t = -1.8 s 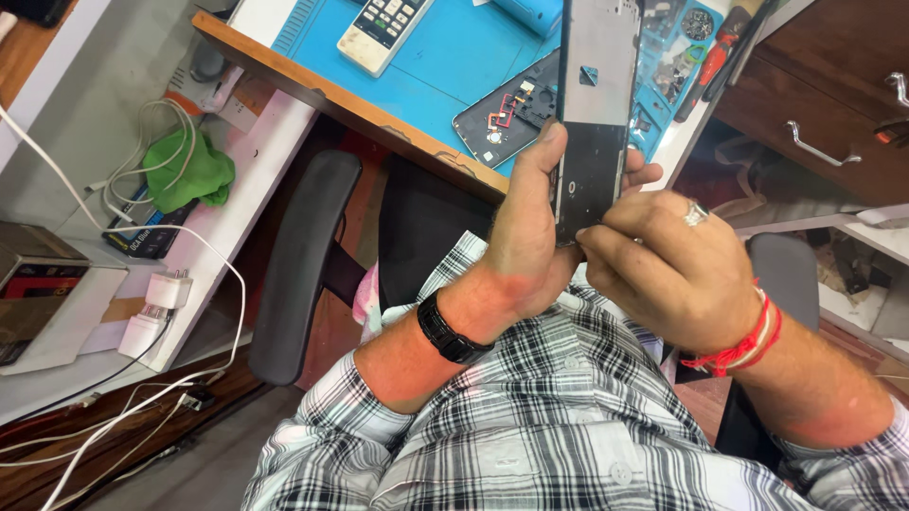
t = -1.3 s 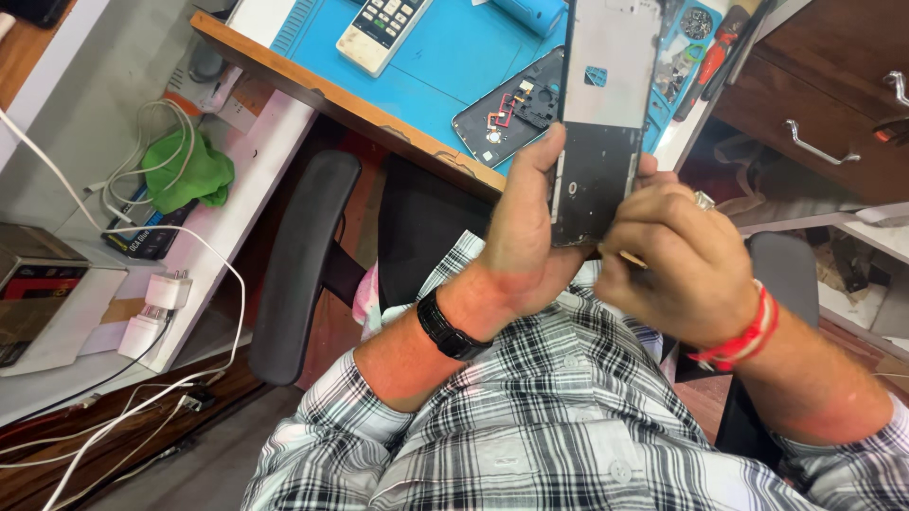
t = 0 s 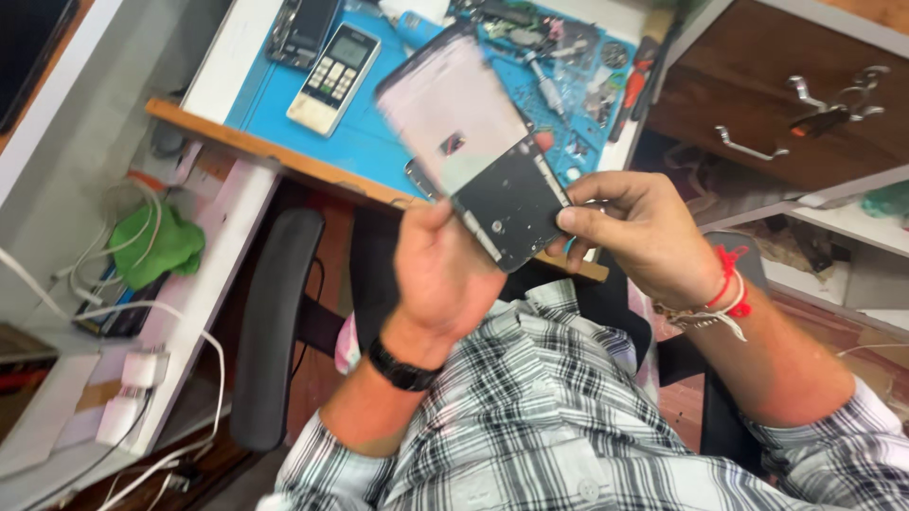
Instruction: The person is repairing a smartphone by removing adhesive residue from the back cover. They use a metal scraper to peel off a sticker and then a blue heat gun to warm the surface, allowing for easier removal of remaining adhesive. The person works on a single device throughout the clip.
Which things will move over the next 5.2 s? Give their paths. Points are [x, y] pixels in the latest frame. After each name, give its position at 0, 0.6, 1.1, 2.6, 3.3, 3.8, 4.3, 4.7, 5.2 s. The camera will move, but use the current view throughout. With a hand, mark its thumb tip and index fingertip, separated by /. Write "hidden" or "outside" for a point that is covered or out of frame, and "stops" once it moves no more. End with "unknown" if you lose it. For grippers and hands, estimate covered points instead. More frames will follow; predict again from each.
black and silver smartphone frame: [474, 153] [485, 272] hidden [367, 45] hidden hidden hidden [539, 282] [536, 292]
small metal scraper blade: [565, 244] hidden hidden [589, 147] [592, 134] [602, 131] [613, 135] [578, 222] [531, 223]
left hand: [433, 189]/[506, 145] [498, 200]/[518, 177] [543, 166]/[489, 69] [499, 63]/[529, 30] unknown

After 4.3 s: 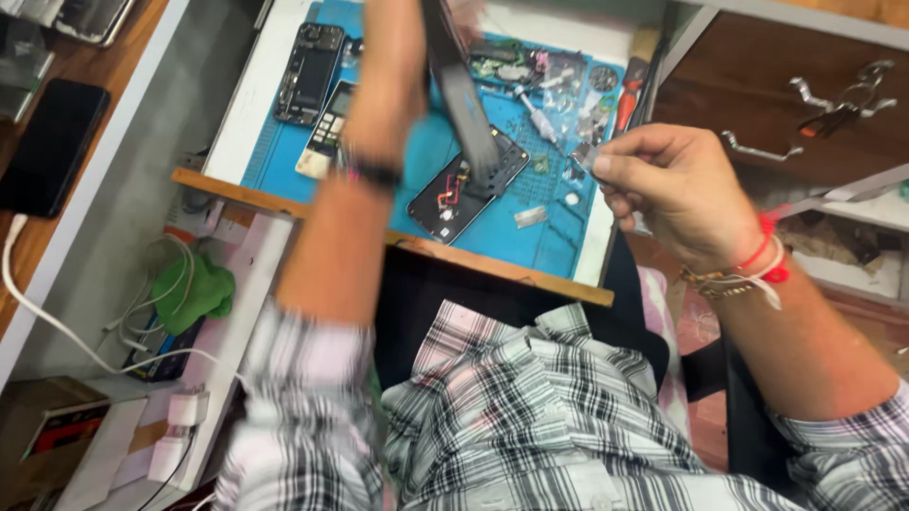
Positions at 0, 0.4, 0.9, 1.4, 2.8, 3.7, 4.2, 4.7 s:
black and silver smartphone frame: hidden [526, 307] [519, 318] [517, 319] [514, 314] [511, 304] [509, 299] [511, 292]
small metal scraper blade: [585, 158] [559, 246] [510, 252] [504, 256] [499, 277] [503, 318] [506, 313] [508, 331]
right hand: [606, 166]/[601, 165] [581, 245]/[569, 242] [525, 264]/[522, 256] [516, 271]/[515, 261] [513, 288]/[515, 282] [518, 332]/[520, 324] [518, 327]/[520, 319] [517, 344]/[518, 338]

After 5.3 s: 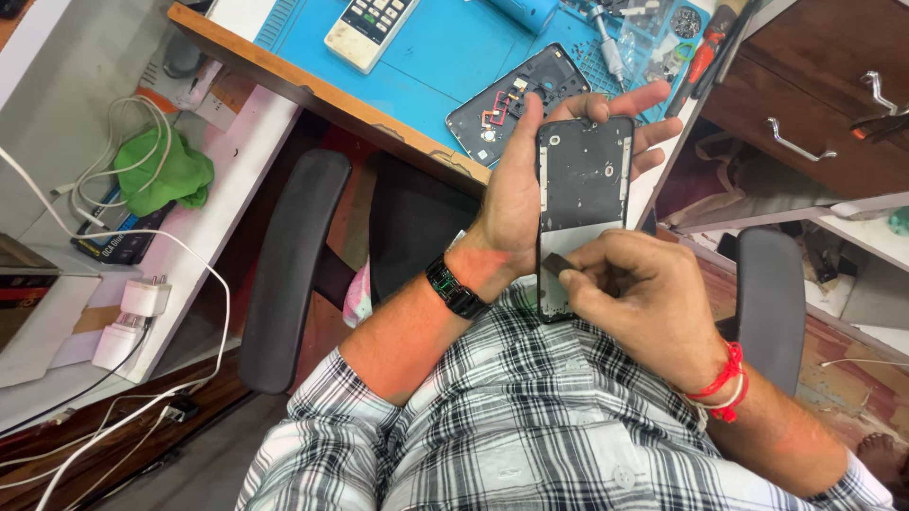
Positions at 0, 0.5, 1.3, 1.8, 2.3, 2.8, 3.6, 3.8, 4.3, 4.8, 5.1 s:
black and silver smartphone frame: [582, 221] [583, 211] [580, 204] [577, 209] [577, 208] [572, 205] [573, 205] [572, 204] [561, 193] [552, 187] [554, 187]
small metal scraper blade: [555, 265] [556, 260] [554, 241] [549, 214] [550, 226] [545, 236] [544, 236] [545, 235] [580, 144] [538, 100] [534, 109]
left hand: [527, 86]/[597, 137] [510, 79]/[595, 130] [513, 77]/[592, 125] [507, 80]/[590, 131] [509, 81]/[591, 133] [502, 80]/[584, 126] [505, 78]/[583, 127] [503, 78]/[581, 126] [522, 88]/[572, 108] [505, 87]/[569, 95] [507, 90]/[574, 93]
right hand: [569, 279]/[574, 271] [569, 275]/[571, 266] [563, 255]/[565, 244] [561, 228]/[566, 217] [564, 240]/[565, 225] [560, 250]/[560, 236] [559, 245]/[557, 234] [559, 244]/[559, 232] [580, 152]/[585, 147] [549, 110]/[552, 89] [542, 117]/[550, 105]

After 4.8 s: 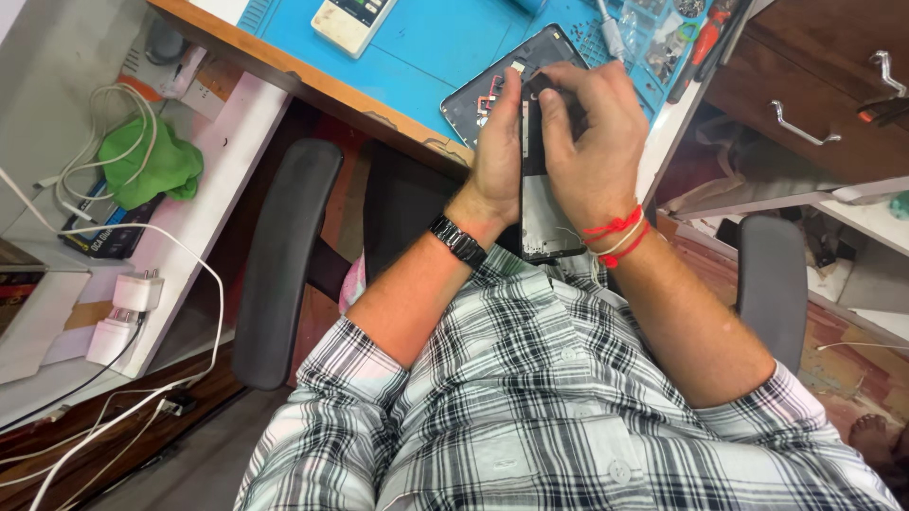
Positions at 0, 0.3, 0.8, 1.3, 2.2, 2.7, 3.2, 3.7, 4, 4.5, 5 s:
small metal scraper blade: [538, 87] [534, 96] [541, 96] [544, 98] [540, 130] [550, 121] [543, 134] [534, 178] [537, 179] [534, 170] [523, 229]
left hand: [504, 74]/[569, 82] [505, 76]/[574, 80] [510, 82]/[574, 104] [515, 81]/[579, 101] [514, 88]/[582, 103] [518, 81]/[591, 102] [512, 84]/[586, 110] [507, 78]/[578, 107] [509, 77]/[579, 104] [507, 77]/[575, 101] [496, 66]/[561, 85]
right hand: [549, 97]/[553, 75] [542, 104]/[550, 91] [551, 106]/[554, 88] [555, 105]/[555, 91] [548, 133]/[547, 118] [552, 139]/[551, 125] [544, 162]/[543, 147] [534, 185]/[534, 170] [536, 194]/[534, 181] [535, 202]/[534, 189] [528, 229]/[525, 216]

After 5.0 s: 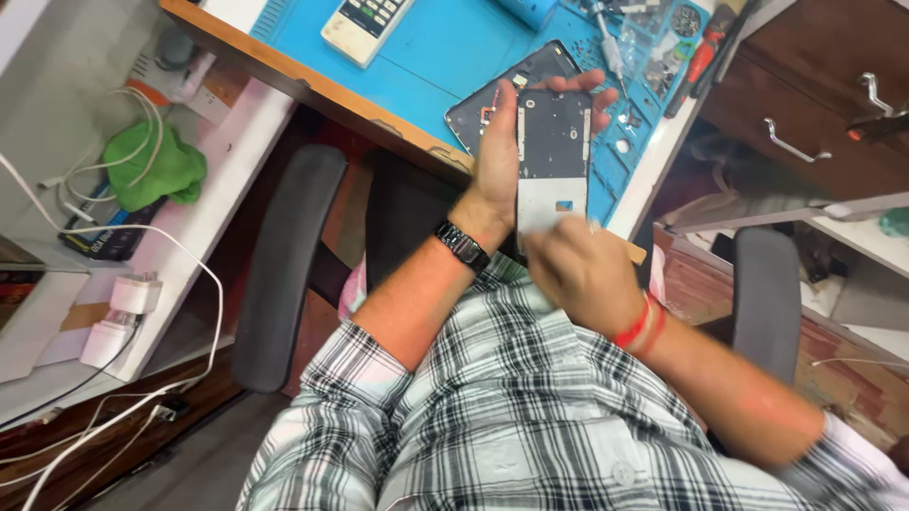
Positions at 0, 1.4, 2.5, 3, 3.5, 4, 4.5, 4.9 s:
small metal scraper blade: [527, 234] [536, 134] [541, 108] [547, 106] [545, 122] [538, 177] [547, 112] [540, 137]
left hand: [502, 75]/[566, 94] [506, 76]/[575, 91] [507, 89]/[568, 97] [514, 87]/[580, 100] [514, 81]/[588, 99] [516, 81]/[579, 101] stops
right hand: [532, 235]/[530, 222] [533, 166]/[534, 152] [549, 111]/[550, 95] [550, 117]/[550, 100] [544, 149]/[541, 134] [539, 184]/[535, 169] [553, 143]/[552, 127] [543, 165]/[542, 149]

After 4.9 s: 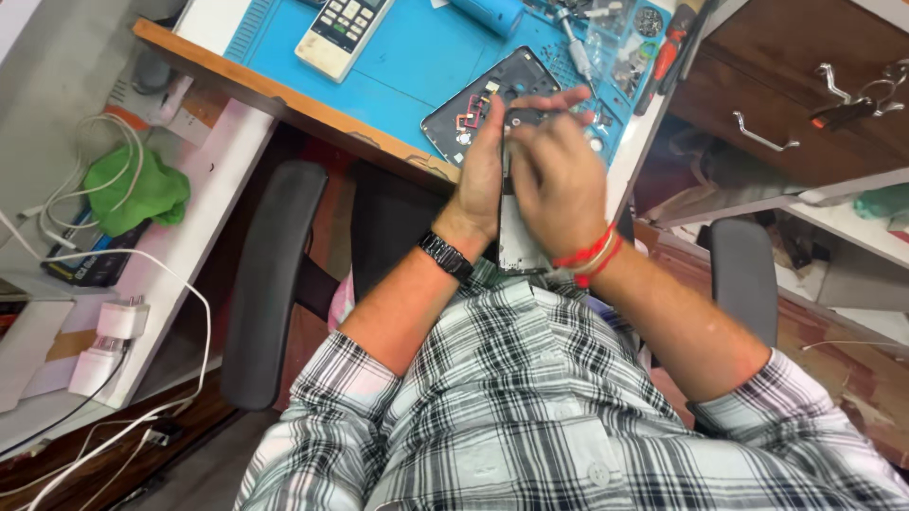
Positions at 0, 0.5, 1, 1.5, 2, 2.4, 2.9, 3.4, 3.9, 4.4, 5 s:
small metal scraper blade: [511, 143] [498, 219] [505, 142] [513, 149] [507, 156] [503, 195] [508, 139] [509, 160] [507, 165] [513, 160] [506, 178]
right hand: [517, 170]/[514, 155] [509, 210]/[503, 196] [509, 171]/[507, 161] [523, 162]/[516, 143] [511, 184]/[505, 166] [513, 199]/[505, 180] [513, 172]/[508, 154] [520, 168]/[518, 151] [518, 173]/[516, 157] [521, 176]/[520, 161] [516, 182]/[514, 167]

